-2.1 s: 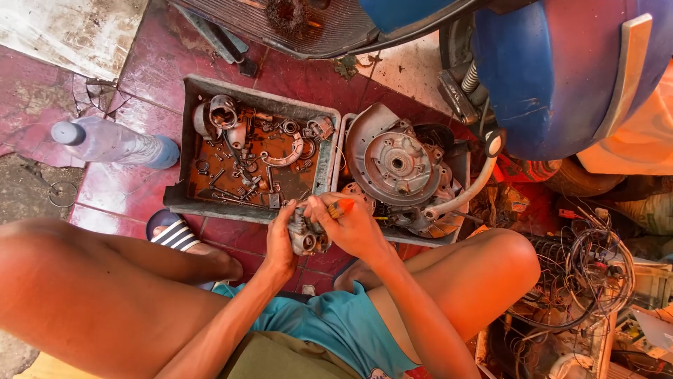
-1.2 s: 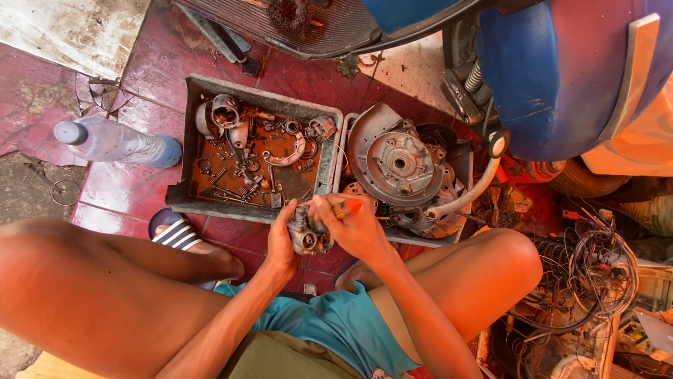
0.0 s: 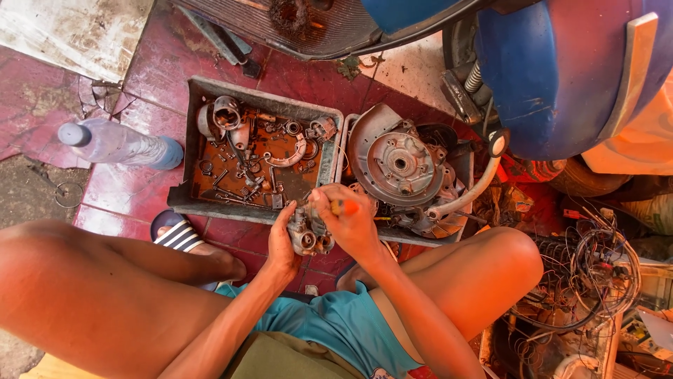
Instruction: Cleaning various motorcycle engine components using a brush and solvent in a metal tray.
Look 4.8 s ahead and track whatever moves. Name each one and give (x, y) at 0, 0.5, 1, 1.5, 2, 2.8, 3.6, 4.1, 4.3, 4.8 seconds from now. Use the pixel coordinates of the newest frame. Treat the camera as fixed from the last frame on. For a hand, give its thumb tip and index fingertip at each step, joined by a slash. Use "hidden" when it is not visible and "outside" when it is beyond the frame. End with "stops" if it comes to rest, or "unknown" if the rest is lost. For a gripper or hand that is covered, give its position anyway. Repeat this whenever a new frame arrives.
paintbrush with orange-tipped wooden handle: (335, 208) (327, 213) (329, 212) (321, 224) (326, 212) (327, 220) (353, 207) (354, 200) (360, 203) (362, 221)
metal carburetor body: (309, 231) (308, 234) (305, 236) (302, 237) (302, 236) (308, 235) (304, 239) (299, 239) (293, 237) (282, 248)
left hand: (293, 203)/(306, 206) (290, 207)/(306, 210) (288, 208)/(304, 208) (287, 206)/(300, 219) (282, 204)/(301, 217) (284, 205)/(307, 215) (286, 210)/(313, 208) (277, 214)/(309, 209) (271, 214)/(305, 205) (257, 222)/(299, 212)
right hand: (311, 189)/(318, 211) (303, 201)/(314, 216) (303, 207)/(319, 229) (301, 216)/(314, 232) (307, 210)/(318, 233) (307, 208)/(315, 227) (338, 190)/(338, 215) (343, 180)/(339, 210) (348, 182)/(339, 208) (352, 202)/(343, 228)

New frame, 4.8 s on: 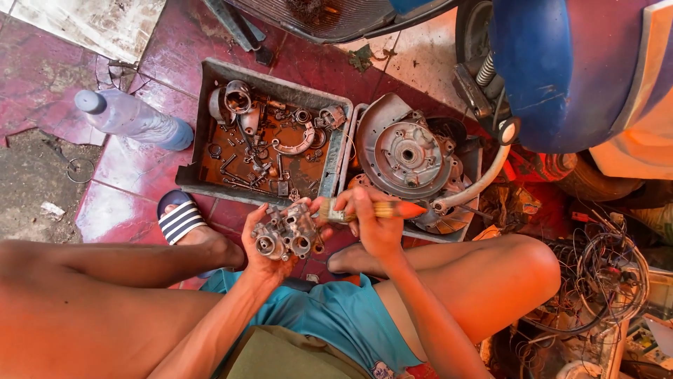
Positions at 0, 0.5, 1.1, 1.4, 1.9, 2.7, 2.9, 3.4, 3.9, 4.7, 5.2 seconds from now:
paintbrush with orange-tipped wooden handle: (369, 210) (361, 202) (312, 201) (303, 214) (307, 202) (302, 200) stops
metal carburetor body: (286, 233) (288, 231) (270, 195) (265, 188) (276, 178) (280, 175) (278, 176) (281, 171) (290, 140) (286, 128) (289, 126)
left hand: (261, 204)/(305, 197) (260, 205)/(302, 192) (252, 180)/(279, 176) (243, 178)/(265, 175) (263, 158)/(280, 169) (262, 162)/(277, 166) (263, 164)/(277, 168) (262, 161)/(269, 165) (283, 136)/(283, 151) (274, 143)/(272, 139) (279, 173)/(280, 182)
right hand: (360, 189)/(349, 215) (347, 181)/(339, 205) (300, 203)/(291, 194) (299, 212)/(294, 203) (296, 195)/(297, 176) (281, 192)/(297, 162) (279, 194)/(296, 165) (282, 188)/(303, 165) (292, 160)/(310, 141) (291, 157)/(301, 139) (288, 179)/(288, 174)

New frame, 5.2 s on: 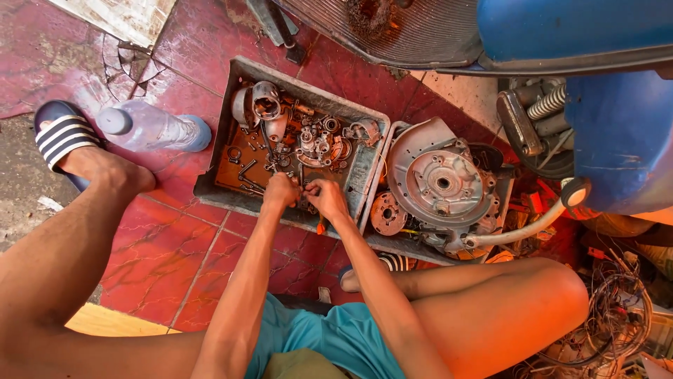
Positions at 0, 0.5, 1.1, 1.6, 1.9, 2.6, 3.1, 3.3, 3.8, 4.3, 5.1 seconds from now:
paintbrush with orange-tipped wooden handle: (322, 221) (322, 221) (322, 221) (325, 218) (344, 195) (422, 214) (436, 223) (433, 224) (440, 230) (443, 226) (430, 232)
small flat metal piece: hidden (294, 191) (302, 180) (297, 172) (308, 177) (342, 198) (351, 204) (350, 206) (353, 209) (355, 213) (350, 206)
left hand: (296, 188)/(296, 197) (293, 201)/(288, 199) (301, 173)/(302, 178) (298, 172)/(302, 169) (308, 186)/(314, 167) (340, 205)/(347, 185) (353, 211)/(357, 191) (352, 213)/(354, 194) (357, 216)/(356, 197) (363, 222)/(361, 199) (354, 218)/(356, 197)
right hand: (306, 196)/(306, 191) (307, 203)/(301, 198) (306, 191)/(311, 166) (314, 226)/(316, 222) (355, 184)/(339, 185) (404, 198)/(391, 199) (414, 197)/(404, 192) (410, 201)/(401, 196) (411, 204)/(407, 199) (421, 200)/(409, 195) (404, 209)/(400, 204)

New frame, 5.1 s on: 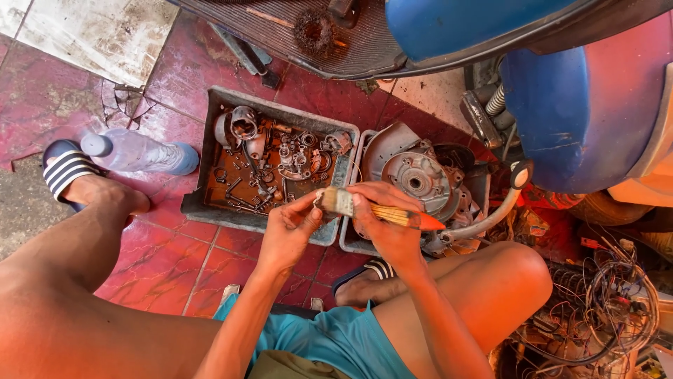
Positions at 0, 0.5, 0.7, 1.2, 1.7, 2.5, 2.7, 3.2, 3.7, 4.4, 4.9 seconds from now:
paintbrush with orange-tipped wooden handle: (381, 212) (371, 229) (376, 233) (382, 226) (376, 232) (372, 232) (368, 229) (364, 228) (378, 212) (384, 215) (377, 214)
left hand: (321, 211)/(323, 193) (314, 206)/(316, 190) (311, 204)/(316, 186) (316, 206)/(320, 196) (319, 206)/(320, 201) (314, 211)/(319, 201) (318, 211)/(321, 198) (320, 211)/(322, 201) (308, 205)/(320, 194) (319, 201)/(323, 184) (311, 208)/(326, 193)
right hand: (355, 193)/(352, 190) (347, 207)/(341, 204) (352, 213)/(346, 206) (361, 205)/(355, 199) (350, 210)/(344, 207) (350, 205)/(346, 196) (346, 206)/(343, 194) (343, 203)/(335, 195) (347, 195)/(338, 187) (358, 191)/(350, 182) (346, 196)/(338, 189)

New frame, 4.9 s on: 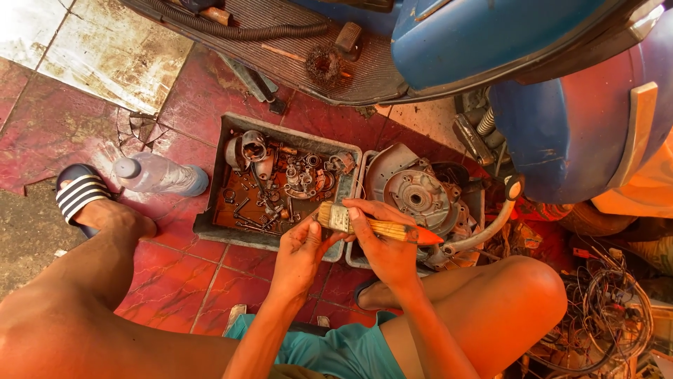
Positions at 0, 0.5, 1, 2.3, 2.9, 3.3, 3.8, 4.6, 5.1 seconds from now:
paintbrush with orange-tipped wooden handle: (380, 226) (385, 225) (386, 225) (390, 233) (397, 232) (394, 234) (393, 232) (393, 226) (402, 227)
left hand: (316, 222)/(330, 207) (321, 223)/(322, 206) (320, 222)/(325, 203) (323, 225)/(336, 215) (328, 226)/(342, 221) (326, 225)/(335, 219) (329, 228)/(334, 220) (330, 226)/(336, 218) (330, 226)/(338, 216)
right hand: (350, 210)/(342, 204) (361, 209)/(352, 203) (361, 206)/(352, 198) (357, 225)/(348, 225) (371, 211)/(357, 212) (368, 218)/(356, 227) (368, 219)/(354, 230) (372, 206)/(355, 211) (382, 202)/(360, 201)

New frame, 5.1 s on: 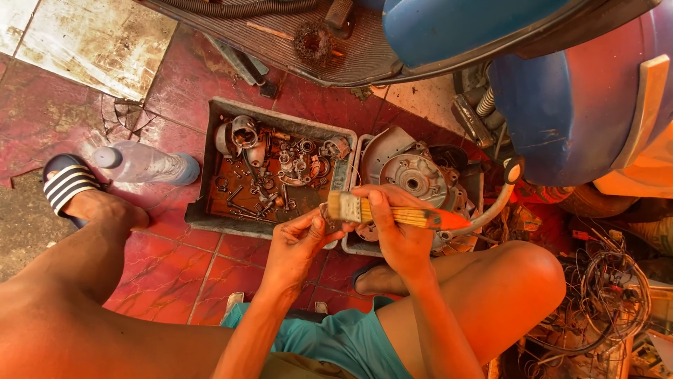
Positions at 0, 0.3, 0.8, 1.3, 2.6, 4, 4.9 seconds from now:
paintbrush with orange-tipped wooden handle: (396, 215) (390, 213) (390, 210) (392, 211) (383, 218) (387, 216) (382, 214)
small flat metal piece: (325, 214) (319, 211) (320, 214) (326, 225) (316, 203) (321, 212) (326, 220)
left hand: (324, 215)/(332, 205) (321, 215)/(330, 204) (321, 215)/(331, 204) (321, 214)/(330, 202) (313, 209)/(320, 199) (313, 212)/(320, 204) (320, 213)/(329, 207)
right hand: (376, 189)/(352, 189) (371, 197)/(350, 199) (374, 191)/(353, 195) (367, 191)/(350, 194) (348, 199)/(337, 204) (366, 193)/(351, 195) (352, 195)/(341, 200)

